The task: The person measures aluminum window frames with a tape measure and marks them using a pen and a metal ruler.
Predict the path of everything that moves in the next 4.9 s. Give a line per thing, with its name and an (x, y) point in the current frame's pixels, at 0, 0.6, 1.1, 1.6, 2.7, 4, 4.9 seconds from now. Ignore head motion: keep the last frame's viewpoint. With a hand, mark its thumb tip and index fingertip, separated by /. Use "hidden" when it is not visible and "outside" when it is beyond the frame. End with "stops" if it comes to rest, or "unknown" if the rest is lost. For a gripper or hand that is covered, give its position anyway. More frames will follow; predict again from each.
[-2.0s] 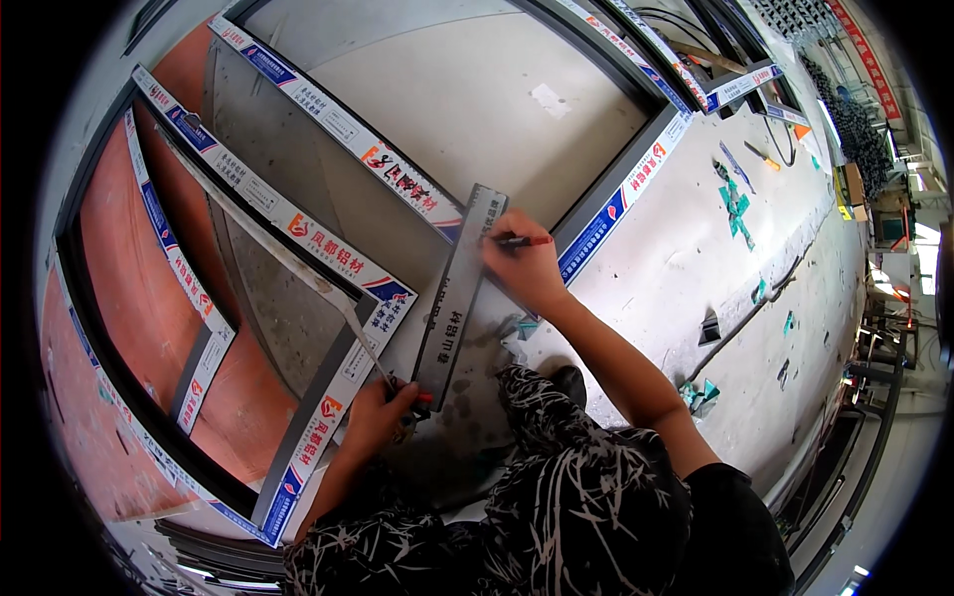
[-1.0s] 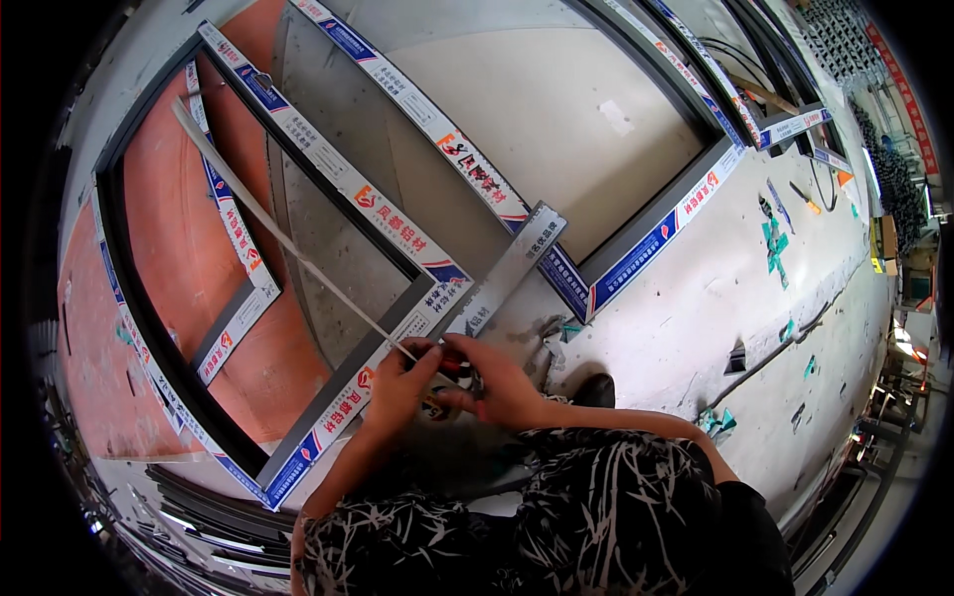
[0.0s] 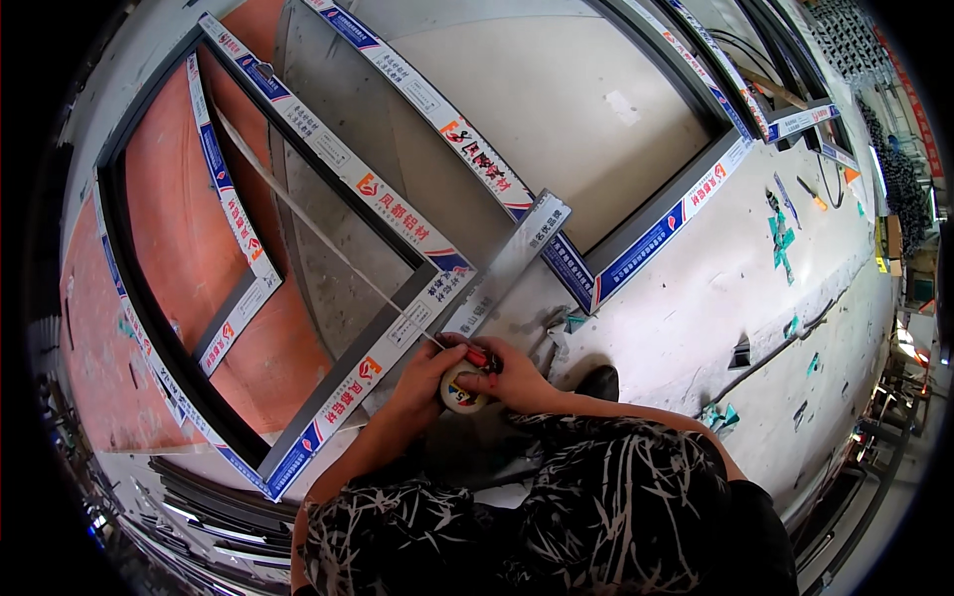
tape measure: (464, 390) (445, 390) (413, 456) (376, 448) (377, 533) (331, 525) (309, 535)
red pen: (477, 358) (506, 348) (452, 396) hidden hidden (337, 497) (329, 505)
left hand: (461, 348)/(464, 344) (420, 330)/(453, 349) (382, 394)/(409, 391) (331, 377)/(374, 366) (224, 372)/(231, 377) (189, 362)/(195, 370) (180, 369)/(184, 377)
right hand: (462, 377)/(471, 345) (508, 341)/(498, 331) (418, 419)/(419, 396) (351, 434)/(354, 420) (381, 509)/(389, 505) (314, 500)/(319, 502) (302, 508)/(310, 520)

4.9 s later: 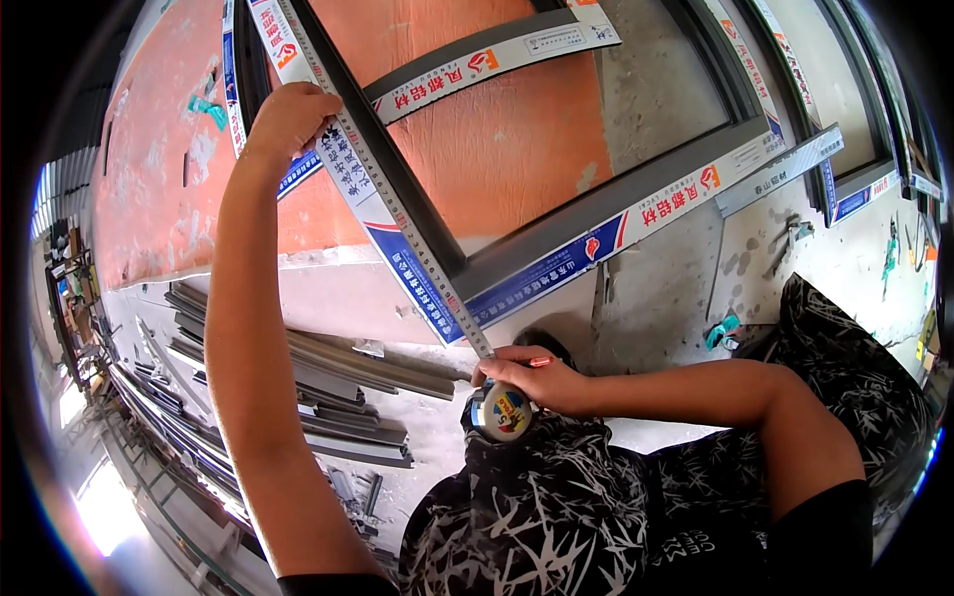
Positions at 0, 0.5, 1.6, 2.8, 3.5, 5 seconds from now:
tape measure: (499, 411) (498, 410) (495, 404) (489, 404) (490, 405) (494, 270)
red pen: (534, 362) (534, 366) (533, 370) (538, 368) (538, 367) (695, 272)
left hand: (332, 101)/(328, 118) (333, 96)/(329, 114) (329, 94)/(328, 110) (333, 98)/(327, 106) (333, 99)/(330, 102) (399, 247)/(453, 270)
right hand: (485, 364)/(478, 386) (484, 368)/(478, 389) (483, 370)/(473, 389) (488, 368)/(478, 388) (489, 367)/(479, 387) (613, 270)/(603, 260)

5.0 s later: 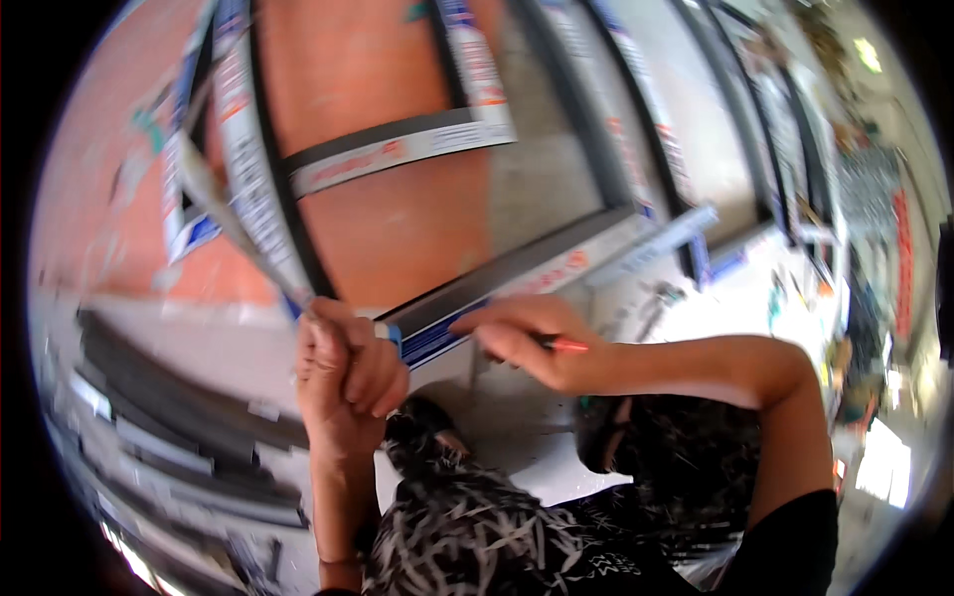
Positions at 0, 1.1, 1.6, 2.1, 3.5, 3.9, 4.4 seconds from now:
tape measure: (382, 343) (376, 443) (371, 446) (372, 443) (610, 306) (607, 369) (607, 366)
red pen: (555, 343) (375, 325) (350, 289) (356, 277) (625, 259) (633, 323) (634, 326)
left hand: (308, 318)/(349, 341) (292, 399)/(312, 383) (293, 394)/(319, 383) (294, 392)/(319, 381) (561, 202)/(599, 215) (464, 188)/(480, 200) (503, 210)/(520, 228)
right hand: (482, 344)/(475, 336) (321, 323)/(337, 316) (300, 289)/(313, 283) (304, 278)/(317, 274) (575, 346)/(588, 283) (607, 328)/(588, 347) (610, 335)/(592, 344)

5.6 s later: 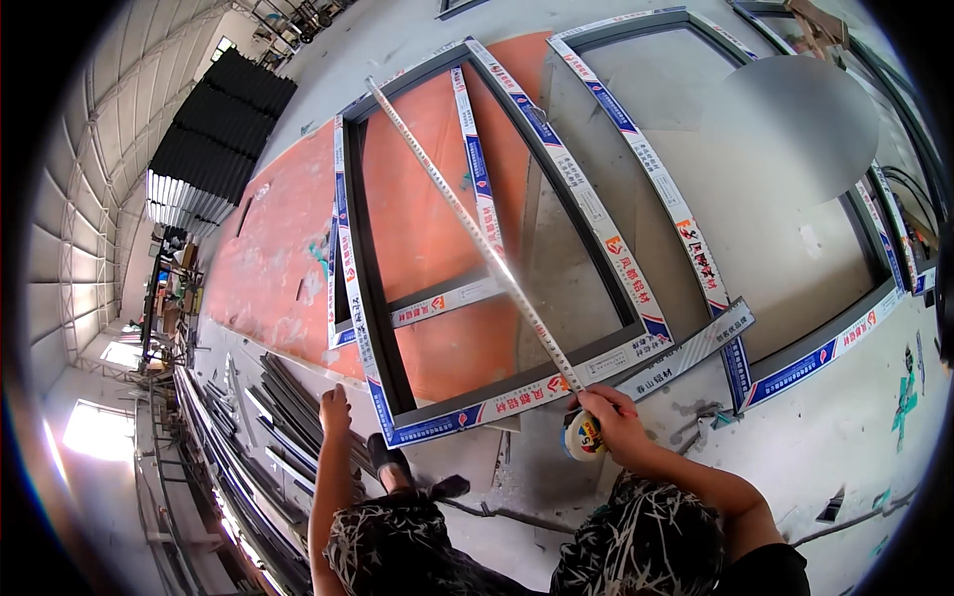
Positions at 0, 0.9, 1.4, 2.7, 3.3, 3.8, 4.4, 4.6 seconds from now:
tape measure: (584, 435) (486, 400) (450, 381) (360, 404) (369, 428) (358, 433) (345, 413) (342, 412)
red pen: (620, 408) (510, 375) (470, 362) (384, 395) (395, 424) (384, 432) (371, 413) (368, 411)
aluminum window frame with printed film: (480, 238) (468, 197) (471, 195) (461, 215) stops
left hand: (337, 385)/(341, 393) (407, 312)/(425, 325) (409, 285)/(428, 303) (355, 337)/(373, 338) (344, 274)/(350, 279) (347, 267)/(350, 271) (346, 254)/(348, 257) (347, 253)/(349, 257)
right hand: (586, 396)/(573, 408) (489, 351)/(490, 367) (457, 335)/(455, 348) (369, 377)/(367, 383) (381, 412)/(381, 416) (371, 419)/(372, 423) (358, 403)/(358, 408) (355, 402)/(355, 406)

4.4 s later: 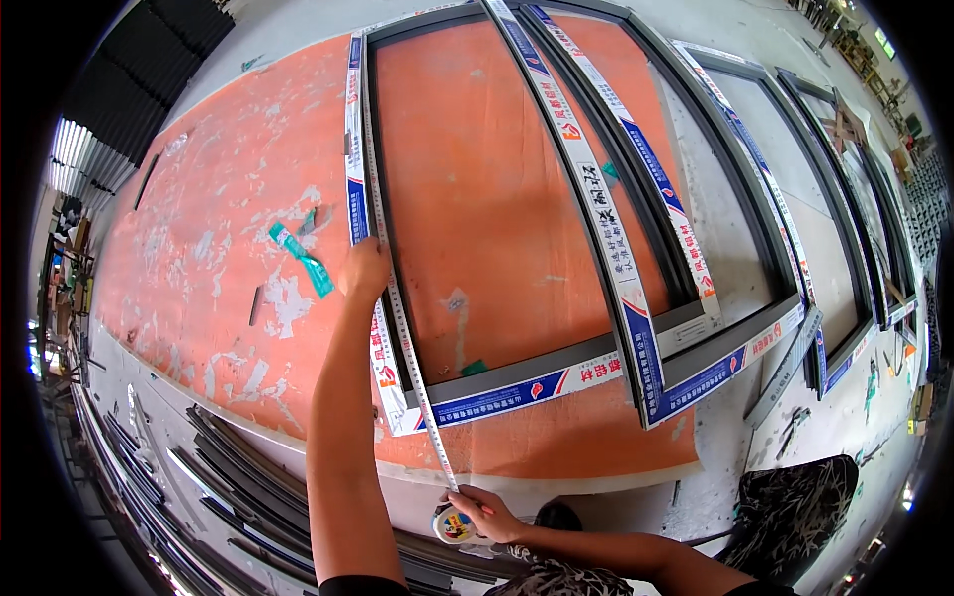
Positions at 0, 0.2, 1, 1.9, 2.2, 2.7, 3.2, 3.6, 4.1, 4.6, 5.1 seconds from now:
tape measure: (455, 523) (450, 523) (441, 524) (431, 514) (425, 506) (417, 491) (407, 480) (409, 484) (411, 487) (415, 501) (556, 506)
red pen: (479, 505) (475, 504) (475, 505) (469, 509) (468, 508) (470, 509) (469, 507) (471, 506) (472, 507) (473, 510) (582, 488)
left hand: (382, 246)/(377, 250) (383, 243)/(378, 250) (384, 240)/(373, 246) (379, 240)/(371, 240) (376, 237)/(369, 240) (377, 237)/(367, 243) (380, 237)/(372, 241) (379, 238)/(371, 241) (380, 239)/(371, 242) (377, 235)/(367, 234) (433, 237)/(424, 239)
right hand: (454, 497)/(443, 500) (450, 497)/(439, 500) (445, 497)/(430, 504) (439, 502)/(424, 512) (436, 500)/(424, 512) (436, 502)/(426, 516) (433, 500)/(425, 516) (433, 505)/(424, 521) (434, 505)/(425, 521) (433, 507)/(422, 520) (548, 487)/(535, 491)

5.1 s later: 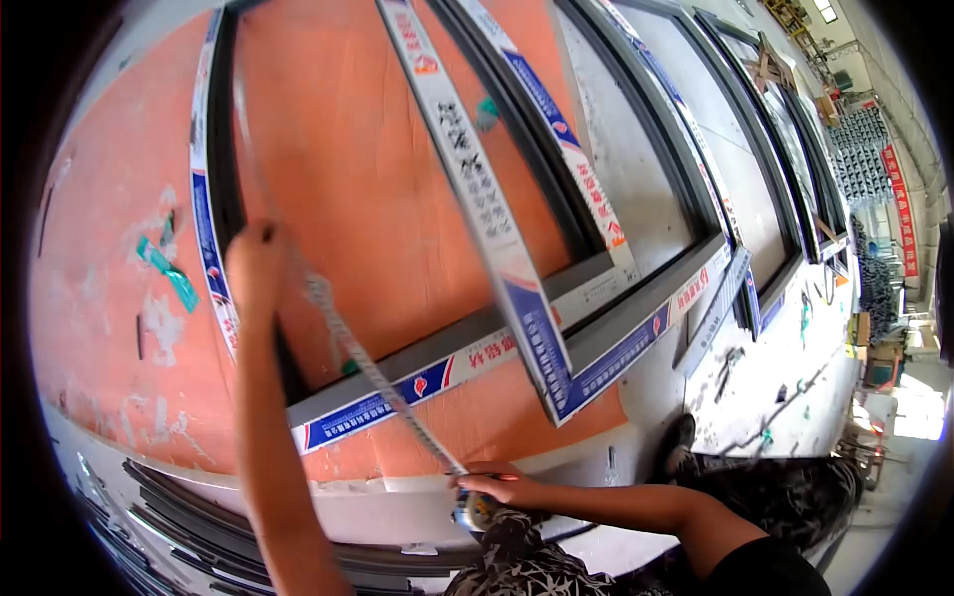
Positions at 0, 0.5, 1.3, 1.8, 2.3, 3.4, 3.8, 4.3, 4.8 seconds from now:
tape measure: (475, 510) (595, 462) (633, 464) (619, 474) (606, 474) (600, 438) (604, 439) (609, 430) (592, 415)
red pen: (502, 477) (607, 433) (646, 433) (631, 443) (614, 446) (617, 409) (619, 414) (630, 404) (613, 392)
left hand: (278, 226)/(272, 228) (420, 192)/(440, 191) (514, 143)/(495, 142) (503, 183)/(468, 166) (498, 192)/(493, 194) (483, 135)/(485, 136) (491, 136)/(493, 136) (488, 135)/(489, 133) (479, 120)/(485, 120)
right hand: (464, 484)/(453, 488) (577, 436)/(563, 437) (622, 442)/(604, 448) (608, 447)/(593, 451) (592, 448)/(576, 452) (594, 404)/(578, 405) (592, 409)/(577, 415) (601, 396)/(588, 402) (590, 380)/(575, 380)

